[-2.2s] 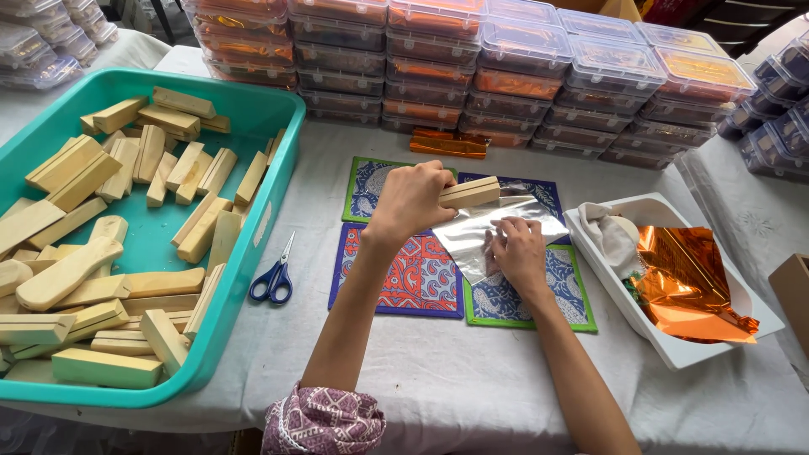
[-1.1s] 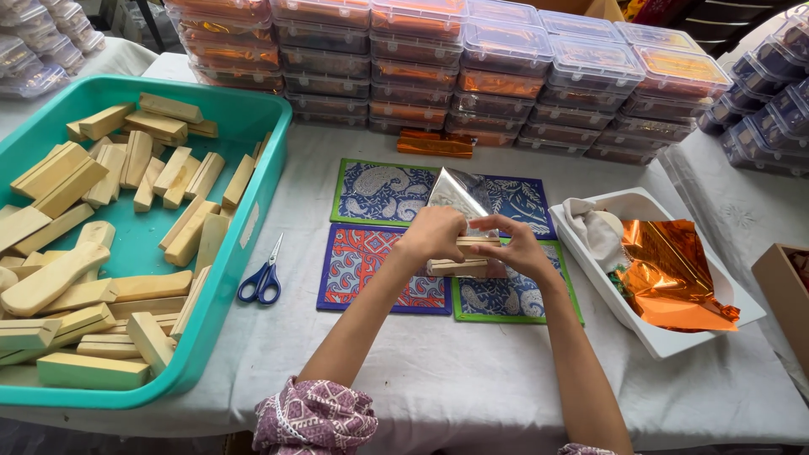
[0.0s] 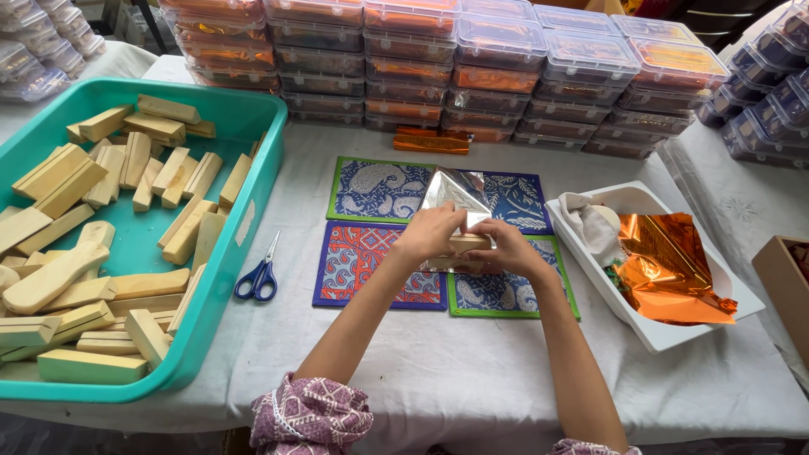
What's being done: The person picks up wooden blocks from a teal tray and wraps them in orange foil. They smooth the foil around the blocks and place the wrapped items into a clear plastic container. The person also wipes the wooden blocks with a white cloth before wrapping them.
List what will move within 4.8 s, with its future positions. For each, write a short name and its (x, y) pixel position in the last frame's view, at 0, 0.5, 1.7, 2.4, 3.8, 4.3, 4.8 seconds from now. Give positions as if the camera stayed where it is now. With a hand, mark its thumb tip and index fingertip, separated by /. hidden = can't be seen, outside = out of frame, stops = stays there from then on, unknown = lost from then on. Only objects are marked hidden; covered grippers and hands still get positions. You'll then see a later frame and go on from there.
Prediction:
left hand: (455, 254)/(457, 227) (448, 257)/(448, 227) (457, 274)/(462, 254) (455, 254)/(447, 249) (454, 253)/(451, 234) (447, 247)/(449, 223) (445, 251)/(450, 222)

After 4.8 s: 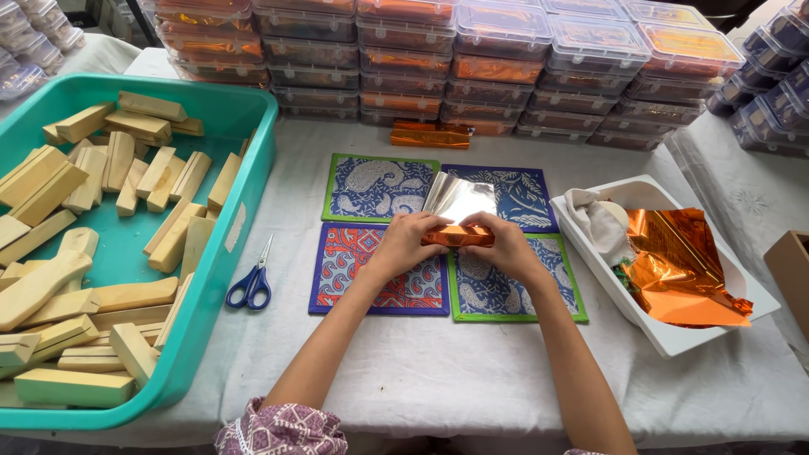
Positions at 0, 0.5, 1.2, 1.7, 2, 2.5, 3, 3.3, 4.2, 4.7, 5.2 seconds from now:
orange and silver foil sheet: (459, 212) (463, 218) (457, 221) (456, 227) (457, 224) (455, 227) (458, 231) (467, 233) (462, 234) (458, 231) (459, 196)
left hand: (446, 251)/(451, 220) (454, 261)/(456, 233) (446, 255)/(448, 226) (446, 256)/(444, 225) (446, 247)/(437, 217) (445, 244)/(426, 225) (446, 238)/(429, 228) (445, 239)/(443, 227) (452, 255)/(444, 220) (449, 245)/(436, 209) (439, 212)/(430, 201)
right hand: (462, 250)/(463, 225) (464, 256)/(461, 233) (463, 248)/(462, 226) (463, 260)/(460, 226) (466, 247)/(475, 224) (466, 252)/(470, 225) (467, 248)/(471, 228) (469, 248)/(475, 226) (470, 255)/(474, 225) (470, 237)/(482, 212) (490, 210)/(481, 195)

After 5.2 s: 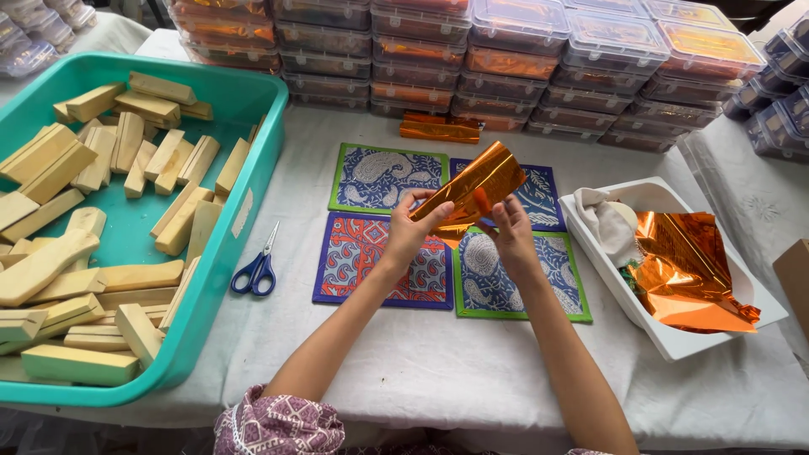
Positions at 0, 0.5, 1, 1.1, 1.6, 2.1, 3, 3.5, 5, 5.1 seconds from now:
orange and silver foil sheet: (469, 192) (478, 189) (470, 193) (466, 197) (460, 239) (463, 239) (458, 236) (451, 232) (437, 143) (436, 141)
left hand: (448, 207)/(439, 196) (462, 216)/(465, 209) (473, 228)/(465, 207) (473, 234)/(460, 206) (456, 228)/(450, 224) (453, 253)/(452, 228) (436, 250)/(447, 222) (435, 257)/(428, 220) (425, 153)/(415, 134) (424, 150)/(412, 134)
right hand: (501, 207)/(491, 192) (490, 208)/(482, 199) (497, 200)/(485, 198) (497, 200)/(486, 199) (464, 233)/(460, 228) (466, 231)/(466, 225) (464, 251)/(460, 224) (466, 253)/(463, 217) (449, 157)/(449, 128) (448, 154)/(449, 124)

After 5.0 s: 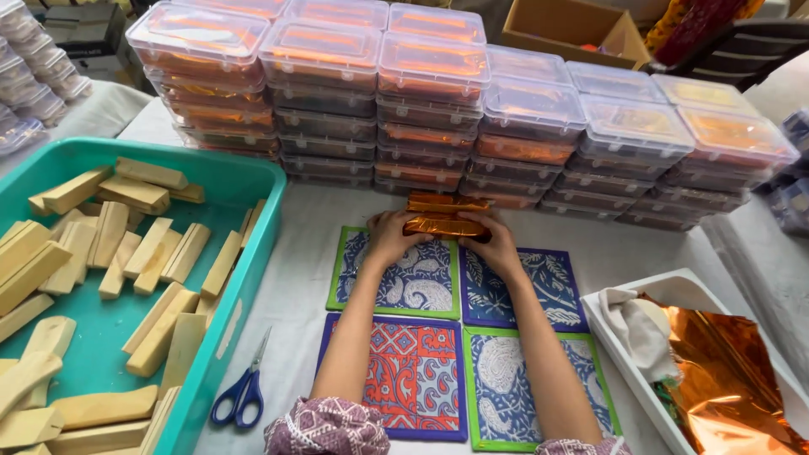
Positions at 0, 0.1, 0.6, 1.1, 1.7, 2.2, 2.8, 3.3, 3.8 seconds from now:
orange and silver foil sheet: (445, 226) (444, 223) (443, 214) (446, 212) (443, 215) (460, 246) stops
left hand: (432, 237)/(421, 215) (431, 234)/(418, 213) (436, 228)/(408, 194) (428, 213)/(402, 192) (422, 204)/(414, 196) (411, 215)/(407, 205) (445, 229)/(444, 215) (465, 351)/(468, 302) (411, 352)/(411, 309)
right hand: (459, 244)/(460, 214) (458, 241)/(460, 210) (464, 224)/(464, 204) (465, 216)/(472, 201) (490, 208)/(494, 198) (464, 248)/(478, 221) (415, 332)/(430, 295) (448, 330)/(449, 297) (442, 318)/(453, 287)

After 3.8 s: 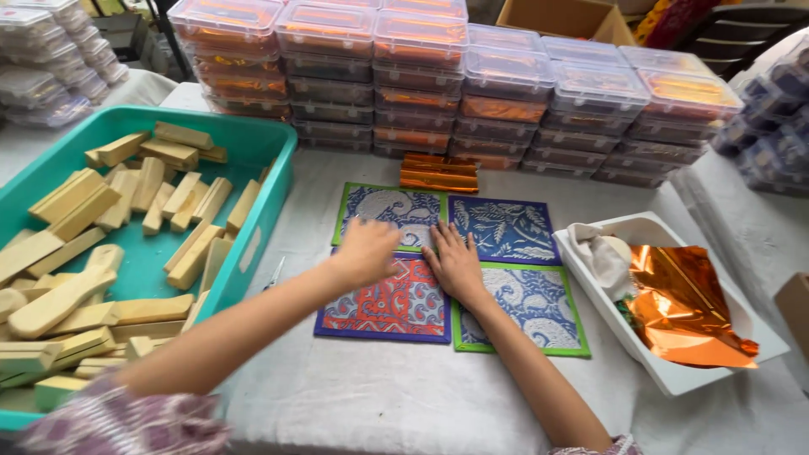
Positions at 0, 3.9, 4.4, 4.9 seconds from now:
left hand: (397, 270)/(396, 234) (492, 272)/(485, 241) (491, 271)/(483, 241) (483, 241)/(476, 216)

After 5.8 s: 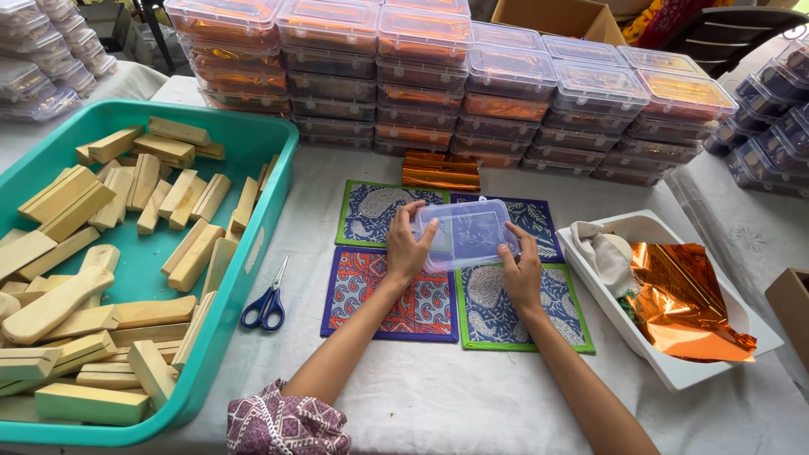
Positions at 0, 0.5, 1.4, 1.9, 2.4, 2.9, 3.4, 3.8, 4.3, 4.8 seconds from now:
clear plastic hinged container: (464, 234) (450, 213) (454, 236) (470, 227) (475, 240) (459, 250) (458, 243) stops
white cloth: (603, 257) (603, 257) (603, 257) (603, 257) (603, 257) (603, 257) (603, 257) (603, 257) (603, 257) (587, 240)
left hand: (433, 222)/(417, 201) (425, 221)/(412, 213) (438, 227)/(421, 223) (451, 249)/(445, 235) (453, 226)/(443, 224) (411, 202)/(412, 200) (406, 210)/(394, 202) (426, 233)/(426, 211) stops
right hand: (500, 245)/(506, 225) (490, 246)/(506, 224) (455, 282)/(494, 224) (494, 247)/(518, 218) (500, 247)/(524, 216) (492, 252)/(494, 242) (484, 254)/(505, 222) (497, 247)/(516, 219) (501, 244)/(503, 223) (574, 247)/(585, 248)

